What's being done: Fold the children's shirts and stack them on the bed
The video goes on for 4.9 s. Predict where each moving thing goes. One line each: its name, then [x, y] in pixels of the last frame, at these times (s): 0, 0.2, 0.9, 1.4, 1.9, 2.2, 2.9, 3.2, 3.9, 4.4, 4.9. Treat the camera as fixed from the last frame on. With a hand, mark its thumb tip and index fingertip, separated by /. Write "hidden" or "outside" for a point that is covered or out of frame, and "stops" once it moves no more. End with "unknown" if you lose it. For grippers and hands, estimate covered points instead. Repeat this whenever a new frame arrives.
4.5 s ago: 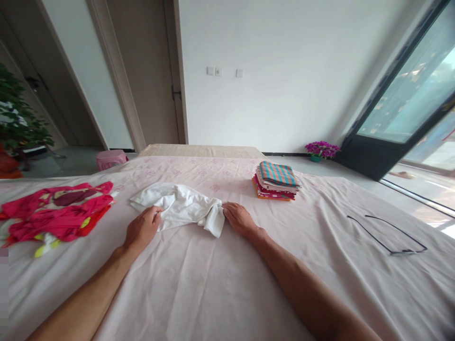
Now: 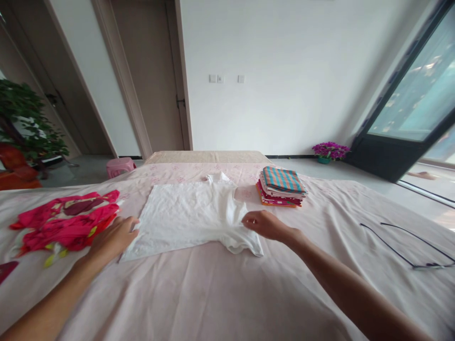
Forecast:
left hand: [140, 226]/[140, 221] [160, 216]/[161, 211] [184, 213]/[180, 204] [190, 201]/[188, 193] [171, 190]/[164, 188] [204, 192]/[202, 185] [167, 188]/[158, 185] [197, 207]/[192, 197] [166, 217]/[162, 207] [167, 216]/[167, 209] [248, 252]/[251, 246]
right hand: [249, 225]/[243, 225] [244, 202]/[246, 199] [236, 199]/[235, 193] [218, 205]/[221, 195] [222, 204]/[224, 194] unknown

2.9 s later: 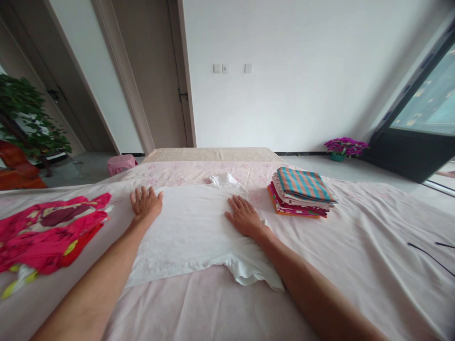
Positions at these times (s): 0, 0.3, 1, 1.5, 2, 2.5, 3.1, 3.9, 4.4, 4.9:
left hand: [163, 192]/[152, 189] [197, 217]/[192, 204] [160, 229]/[156, 216] [160, 229]/[160, 219] [265, 290]/[269, 280] [264, 282]/[271, 283] [236, 270]/[240, 267] [191, 282]/[203, 273] [185, 262]/[190, 267] [176, 257]/[177, 259]
right hand: [228, 214]/[231, 200] [228, 214]/[231, 200] [229, 215]/[230, 201] [272, 222]/[262, 215] [270, 231]/[261, 226] [275, 231]/[265, 230] [251, 248]/[241, 232] [240, 274]/[229, 245] stops

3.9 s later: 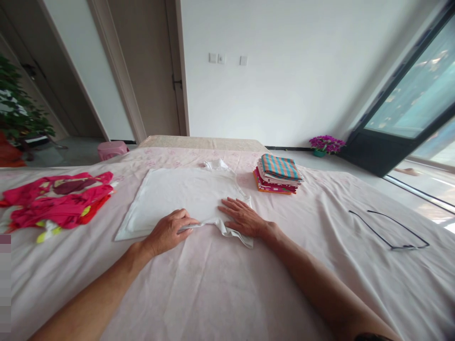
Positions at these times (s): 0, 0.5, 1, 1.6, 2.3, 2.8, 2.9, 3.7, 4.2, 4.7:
left hand: [191, 229]/[200, 224] [187, 214]/[190, 221] [179, 215]/[179, 217] [179, 217]/[178, 203] [161, 207]/[152, 196] stops

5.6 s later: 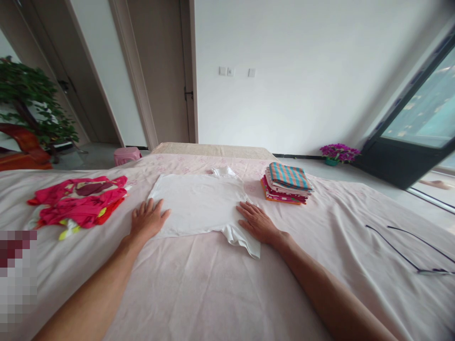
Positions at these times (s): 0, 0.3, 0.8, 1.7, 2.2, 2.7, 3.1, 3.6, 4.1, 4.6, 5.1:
white children's T-shirt: [200, 205] [200, 205] [199, 205] [198, 206] [198, 215] [198, 206] stops
left hand: [167, 211]/[161, 201] [167, 211]/[161, 201] [165, 212]/[160, 204] [139, 230]/[147, 229] [131, 230]/[136, 228] [150, 204]/[146, 199] [150, 209]/[148, 201] [150, 207]/[146, 199] [150, 208]/[144, 197] [150, 208]/[150, 198] [198, 219]/[203, 207]

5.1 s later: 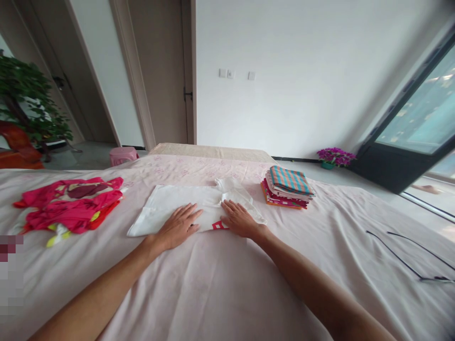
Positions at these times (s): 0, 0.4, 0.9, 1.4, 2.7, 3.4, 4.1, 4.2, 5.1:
left hand: [198, 224]/[203, 211] [177, 221]/[179, 207] [163, 213]/[160, 202] [173, 216]/[175, 205] [215, 209]/[216, 209] [225, 213]/[224, 200] [224, 212]/[220, 199] [223, 212]/[220, 199] [215, 215]/[216, 201]
right hand: [223, 218]/[222, 203] [232, 215]/[235, 202] [236, 214]/[239, 201] [236, 214]/[240, 201] [236, 213]/[233, 202] [237, 210]/[240, 199] [240, 209]/[243, 199] stops

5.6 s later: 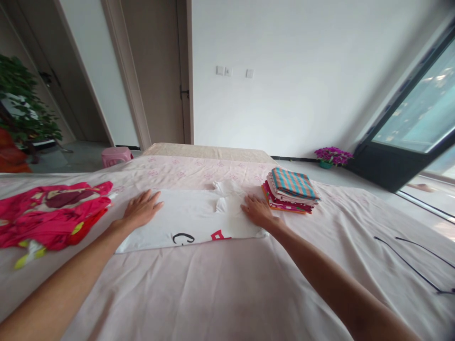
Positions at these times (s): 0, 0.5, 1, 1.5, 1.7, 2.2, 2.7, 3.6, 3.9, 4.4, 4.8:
left hand: [160, 203]/[158, 193] [154, 193]/[156, 187] [139, 203]/[140, 201] [129, 229]/[135, 225] [127, 233]/[134, 231] [149, 223]/[160, 220] [167, 233]/[172, 216] [160, 225]/[163, 221] [161, 224]/[163, 221] [160, 220]/[162, 216] [195, 225]/[194, 219]
right hand: [243, 205]/[245, 198] [234, 188]/[234, 184] [246, 195]/[243, 191] [255, 220]/[248, 217] [253, 227]/[249, 226] [250, 229]/[242, 219] [252, 234]/[243, 229] [262, 222]/[249, 214] [257, 219]/[249, 211] [255, 208]/[250, 206] [255, 212]/[251, 211]

